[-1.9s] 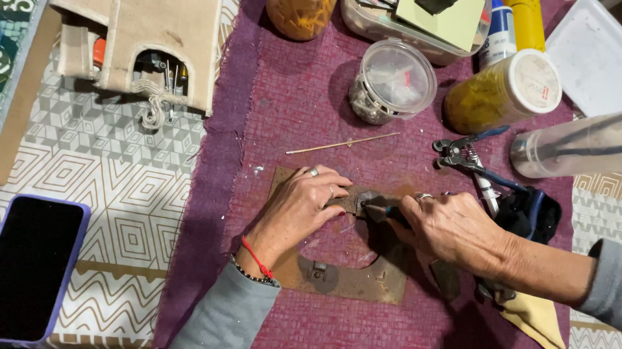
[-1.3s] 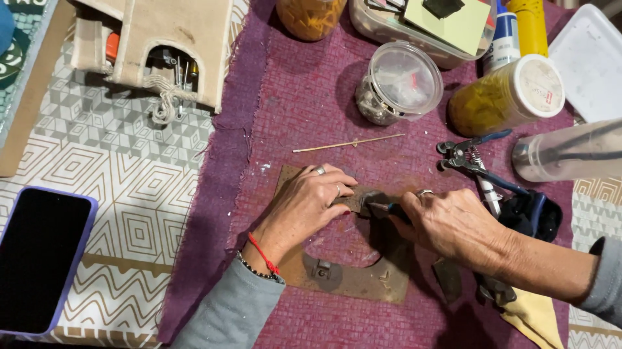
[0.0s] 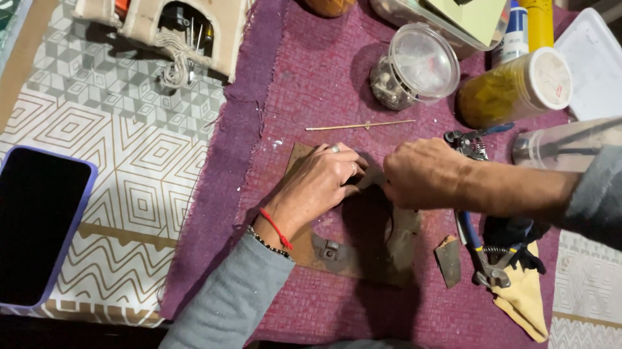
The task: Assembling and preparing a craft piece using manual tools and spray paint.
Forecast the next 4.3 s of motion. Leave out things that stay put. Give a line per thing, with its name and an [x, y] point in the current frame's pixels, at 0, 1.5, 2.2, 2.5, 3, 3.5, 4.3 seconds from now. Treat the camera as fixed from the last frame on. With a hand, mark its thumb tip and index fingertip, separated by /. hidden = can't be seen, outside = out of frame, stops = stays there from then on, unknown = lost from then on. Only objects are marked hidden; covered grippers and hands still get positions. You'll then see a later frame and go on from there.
right hand: [390, 192]/[408, 184] [390, 194]/[414, 191] [391, 195]/[414, 198] [392, 195]/[414, 193] [401, 197]/[412, 195] [398, 199]/[409, 186] [385, 187]/[407, 187]

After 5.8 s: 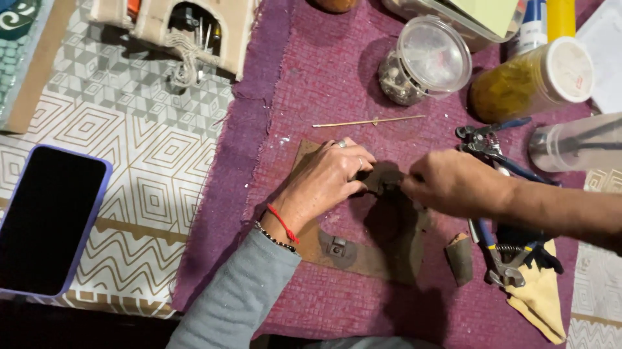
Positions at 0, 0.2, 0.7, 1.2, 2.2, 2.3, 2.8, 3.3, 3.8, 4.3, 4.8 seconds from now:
small pliers with dark teal handles: [406, 180] [400, 185] [400, 178] [409, 185] [394, 186] [394, 186] [391, 185] [391, 187] [409, 189] [419, 190] [417, 189]
right hand: [402, 188]/[427, 197] [396, 178]/[421, 195] [397, 185]/[419, 191] [403, 195]/[425, 200] [400, 196]/[425, 194] [400, 196]/[425, 193] [412, 193]/[421, 195] [416, 190]/[424, 195] [416, 198]/[419, 180] [415, 204]/[418, 192] [418, 203]/[429, 199]

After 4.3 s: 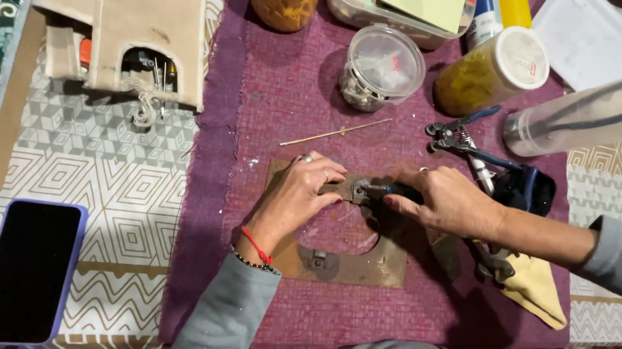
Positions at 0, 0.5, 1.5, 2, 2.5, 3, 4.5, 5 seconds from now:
small pliers with dark teal handles: [391, 190] [389, 190] [382, 191] [372, 184] [370, 189] [372, 186] [379, 191] [383, 186]
right hand: [387, 204]/[392, 192] [390, 203]/[402, 197] [381, 204]/[403, 201] [368, 183]/[391, 197] [372, 191]/[392, 197] [372, 193]/[396, 190] [381, 203]/[405, 199] [381, 197]/[399, 197]

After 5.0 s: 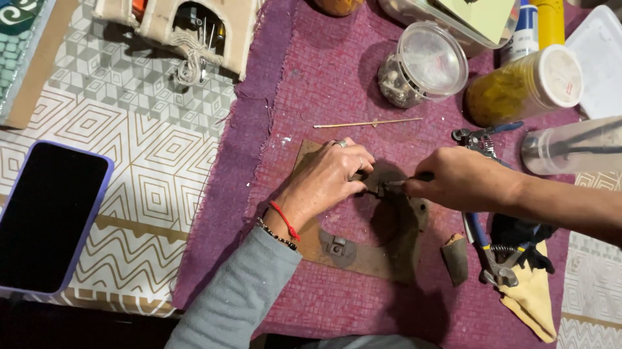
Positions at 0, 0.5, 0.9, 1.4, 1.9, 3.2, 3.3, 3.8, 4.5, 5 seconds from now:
small pliers with dark teal handles: [408, 180] [412, 189] [410, 187] [411, 188] [411, 185] [408, 186] [409, 186] [400, 183] [398, 182] [392, 178]
right hand: [407, 191]/[421, 193] [421, 207]/[433, 199] [411, 201]/[423, 194] [410, 201]/[426, 196] [409, 197]/[425, 195] [410, 200]/[427, 194] [408, 200]/[424, 194] [394, 186]/[424, 205] [398, 193]/[423, 188] [415, 183]/[418, 181]

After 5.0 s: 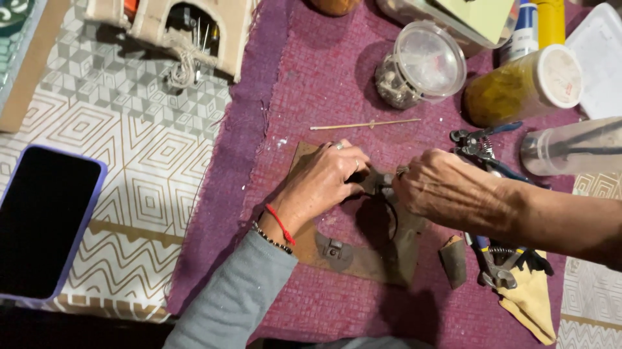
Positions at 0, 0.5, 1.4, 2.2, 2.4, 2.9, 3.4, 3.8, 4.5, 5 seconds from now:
small pliers with dark teal handles: [391, 184] [404, 181] [393, 187] [388, 183] [390, 190] [391, 186] [392, 188] [389, 184] [425, 189] [407, 194]
right hand: [414, 189]/[417, 187] [400, 193]/[416, 187] [390, 185]/[413, 201] [406, 199]/[409, 188] [402, 189]/[418, 195] [396, 186]/[422, 195] [394, 202]/[422, 197] [409, 189]/[421, 192] [440, 204]/[445, 204] [413, 211]/[429, 203]

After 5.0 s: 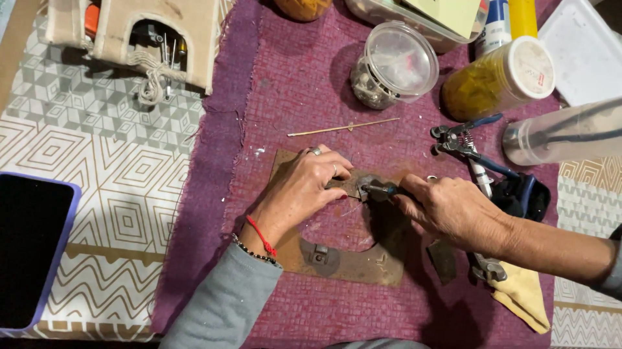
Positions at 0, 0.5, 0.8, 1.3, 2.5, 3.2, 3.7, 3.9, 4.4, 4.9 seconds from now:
small pliers with dark teal handles: [392, 191] [392, 189] [391, 190] [392, 190] [373, 184] [376, 182] [369, 185] [367, 186] [391, 185] [385, 184]
right hand: [398, 207]/[414, 198] [401, 201]/[417, 197] [401, 201]/[416, 197] [403, 203]/[419, 193] [375, 185]/[406, 188] [376, 190]/[405, 184] [392, 196]/[405, 195] [379, 195]/[402, 192] [394, 192]/[393, 189] [384, 196]/[407, 192]

